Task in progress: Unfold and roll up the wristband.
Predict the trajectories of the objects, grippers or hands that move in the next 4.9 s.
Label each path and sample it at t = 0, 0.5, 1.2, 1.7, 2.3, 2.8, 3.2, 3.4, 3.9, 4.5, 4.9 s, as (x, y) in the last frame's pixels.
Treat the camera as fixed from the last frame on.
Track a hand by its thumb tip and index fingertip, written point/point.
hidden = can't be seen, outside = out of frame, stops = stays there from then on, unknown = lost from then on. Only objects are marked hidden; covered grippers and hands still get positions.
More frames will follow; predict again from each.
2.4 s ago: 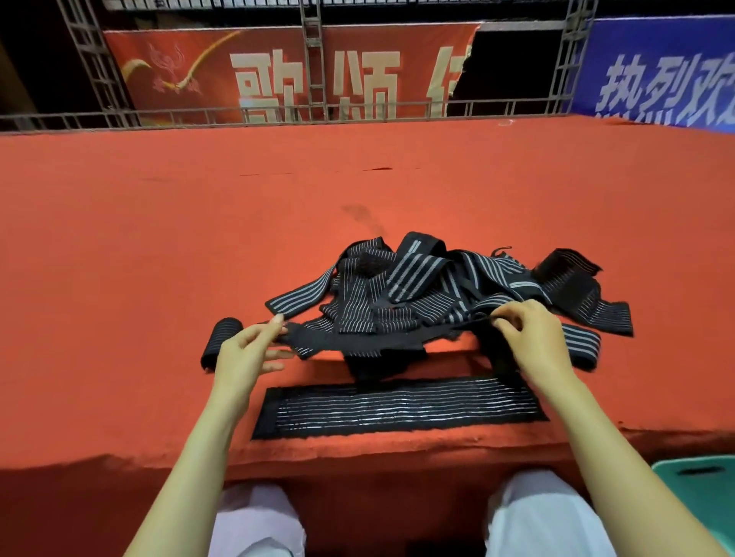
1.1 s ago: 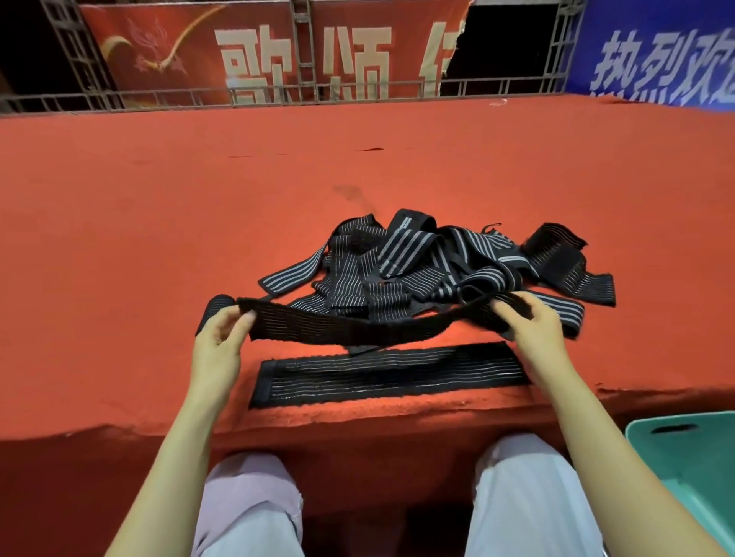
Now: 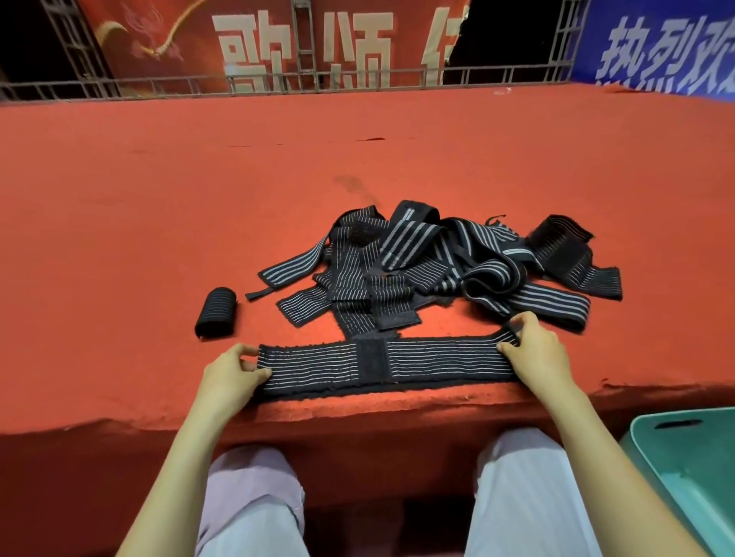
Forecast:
black thin-striped wristband: (385, 361) (387, 362) (389, 365) (391, 364) (403, 362) (410, 361) (418, 361) (419, 361) (413, 361) stops
left hand: (268, 372)/(261, 356) (271, 372)/(266, 356) (249, 384)/(257, 368) (258, 380)/(254, 387) (290, 374)/(285, 377) (285, 380)/(289, 371) (307, 372)/(316, 361) (304, 381)/(313, 362) (298, 376)/(290, 367) (304, 367)/(299, 364) (303, 380)/(296, 356)
right hand: (500, 344)/(514, 324) (461, 354)/(463, 341) (286, 396)/(281, 368) (286, 382)/(281, 375) (309, 379)/(300, 363) (325, 378)/(316, 362) (333, 382)/(325, 363) (333, 382)/(324, 362) (310, 378)/(308, 374) (317, 382)/(316, 376) (324, 381)/(324, 376)

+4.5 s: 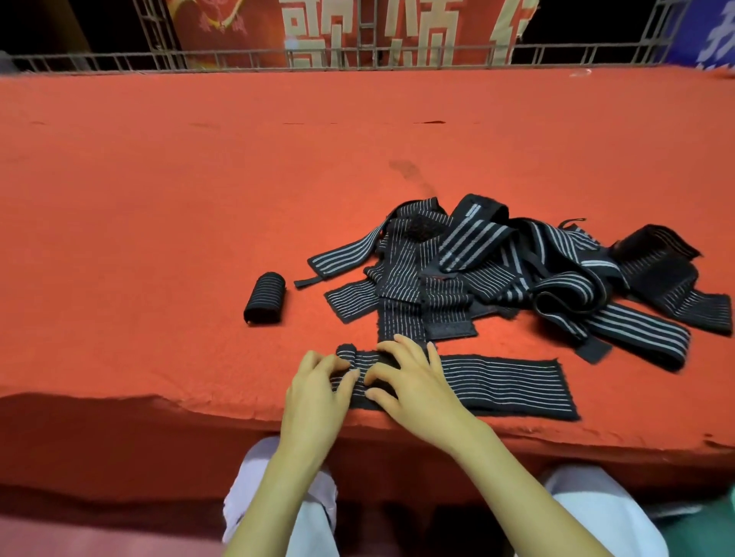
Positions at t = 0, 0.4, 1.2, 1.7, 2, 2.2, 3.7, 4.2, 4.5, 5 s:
black thin-striped wristband: (469, 381) (468, 382) (489, 383) (434, 385) (430, 382) (428, 380) (423, 378) (385, 372) (345, 373) (385, 372)
left hand: (351, 368)/(346, 365) (349, 382)/(343, 356) (384, 381)/(372, 360) (383, 379)/(371, 359) (383, 381)/(372, 358) (381, 383)/(372, 362) (422, 383)/(413, 356) (385, 372)/(365, 354) (339, 371)/(322, 360) (383, 362)/(388, 362)
right hand: (364, 387)/(363, 379) (372, 388)/(371, 381) (400, 391)/(400, 383) (411, 340)/(375, 331) (389, 340)/(386, 340) (409, 280)/(407, 279) (438, 399)/(433, 385) (391, 404)/(390, 382) (364, 402)/(372, 381) (391, 400)/(394, 378)

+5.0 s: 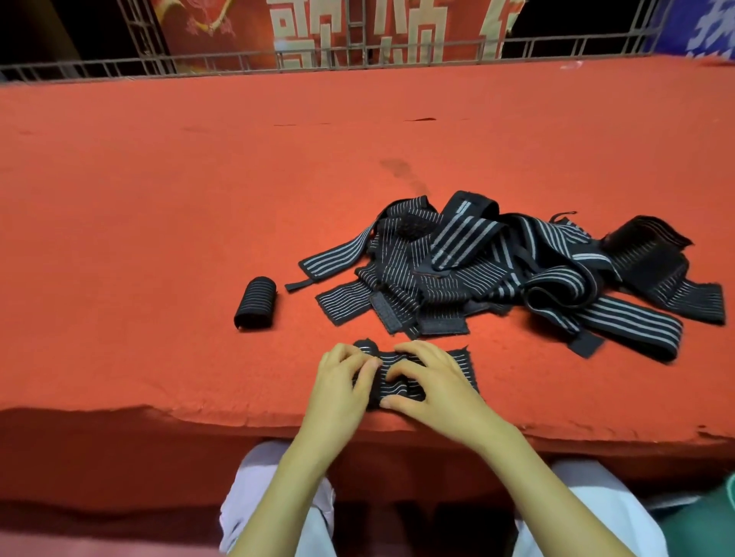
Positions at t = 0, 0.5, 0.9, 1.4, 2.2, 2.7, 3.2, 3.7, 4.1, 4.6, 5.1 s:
black thin-striped wristband: (377, 373) (376, 365) (320, 364) (347, 368) (364, 358) (384, 356) (398, 363) (407, 344) (402, 350) (379, 338) (227, 291)
left hand: (374, 363)/(380, 363) (384, 369)/(365, 359) (324, 370)/(307, 356) (334, 355)/(343, 343) (370, 365)/(347, 351) (377, 353)/(391, 344) (403, 370)/(388, 345) (408, 363)/(391, 311) (396, 364)/(398, 324) (378, 352)/(362, 309) (227, 297)/(211, 291)
right hand: (383, 401)/(386, 379) (393, 402)/(395, 377) (355, 398)/(362, 375) (399, 368)/(412, 374) (414, 368)/(426, 381) (407, 370)/(419, 382) (417, 357)/(411, 368) (410, 344)/(415, 299) (408, 357)/(406, 331) (382, 337)/(389, 315) (266, 305)/(269, 284)

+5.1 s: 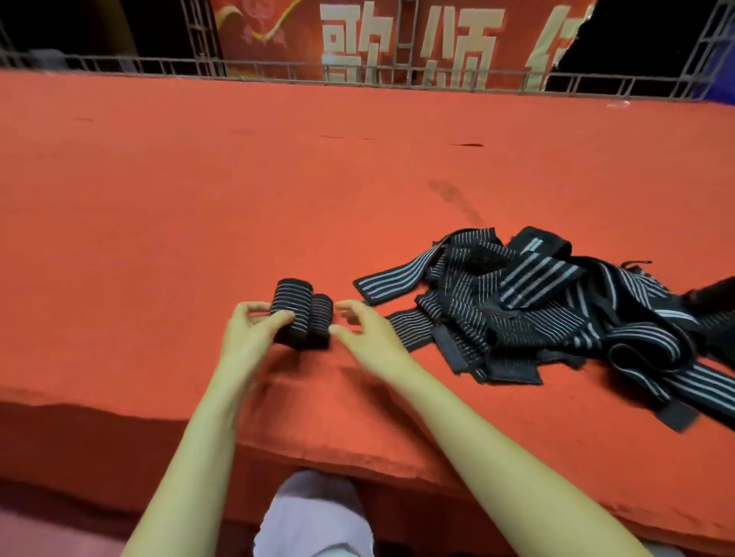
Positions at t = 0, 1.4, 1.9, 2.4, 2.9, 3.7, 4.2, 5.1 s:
black wristband with shiny stripes: (513, 345) hidden (508, 342) (560, 286) (495, 324) (460, 332) (498, 340) (460, 328)
black wrap with wide gray stripes: (537, 279) (537, 279) (537, 279) (537, 279) (537, 279) (549, 307) hidden hidden
left hand: (292, 315)/(275, 306) (415, 310)/(411, 295) (477, 320)/(466, 298) (468, 351)/(471, 341) (476, 314)/(474, 301) (407, 339)/(416, 331) (483, 336)/(495, 315) (396, 316)/(379, 303)
right hand: (332, 327)/(334, 305) (451, 313)/(451, 286) (513, 336)/(526, 316) (582, 278)/(576, 285) (536, 306)/(525, 295) (567, 295)/(573, 311) (523, 314)/(498, 275) (538, 303)/(549, 298)

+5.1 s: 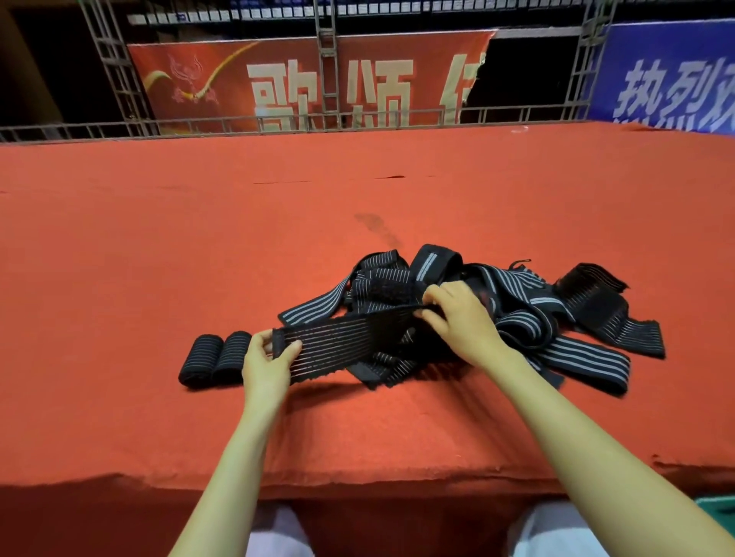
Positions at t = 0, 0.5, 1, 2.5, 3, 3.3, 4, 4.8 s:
black wristband with shiny stripes: (350, 341) (418, 371) (421, 352) (330, 358) (357, 383) (370, 372) (393, 388) (405, 423)
left hand: (300, 341)/(284, 332) (423, 356)/(404, 315) (414, 329)/(408, 329) (312, 353)/(315, 344) (355, 360)/(364, 346) (358, 353)/(366, 342) (285, 384)/(266, 370) (368, 420)/(360, 409)
right hand: (417, 309)/(427, 303) (421, 323)/(411, 317) (451, 332)/(451, 305) (453, 304)/(441, 297) (425, 345)/(400, 299) (390, 370)/(378, 348) (495, 353)/(501, 332) (446, 404)/(449, 400)

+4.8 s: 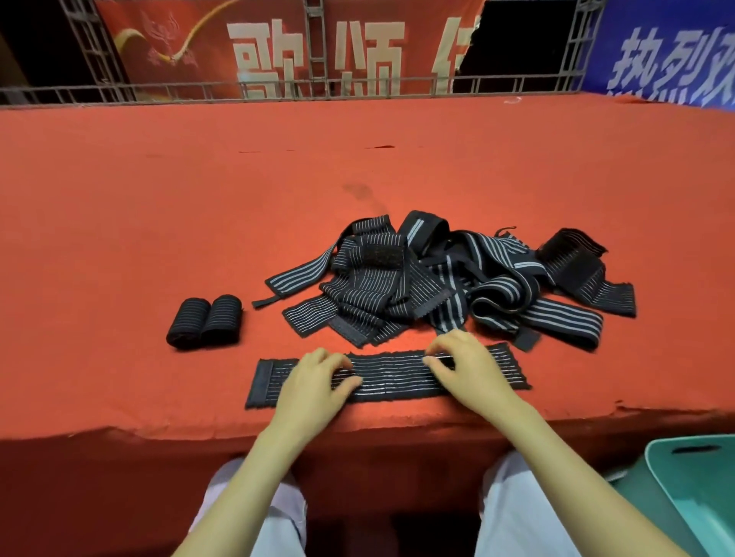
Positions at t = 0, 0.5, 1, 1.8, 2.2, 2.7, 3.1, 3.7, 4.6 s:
black thin-striped wristband: (367, 299) (356, 295) (360, 284) (370, 290) (378, 283) (372, 292) (337, 292) (302, 307) (302, 307)
black thin-striped wristband: hidden hidden hidden hidden hidden hidden (403, 266) (380, 271) (349, 299)
left hand: (354, 373)/(347, 364) (346, 328)/(332, 307) (333, 302)/(327, 304) (328, 298)/(327, 300) (361, 293)/(360, 288) (360, 285)/(367, 279) (320, 287)/(303, 268) (370, 271)/(380, 258) (262, 278)/(262, 278)
right hand: (429, 358)/(432, 354) (371, 317)/(369, 296) (395, 268)/(397, 273) (422, 272)/(415, 280) (397, 280)/(391, 287) (386, 282)/(389, 280) (419, 255)/(420, 253) (385, 280)/(377, 246) (430, 305)/(431, 296)

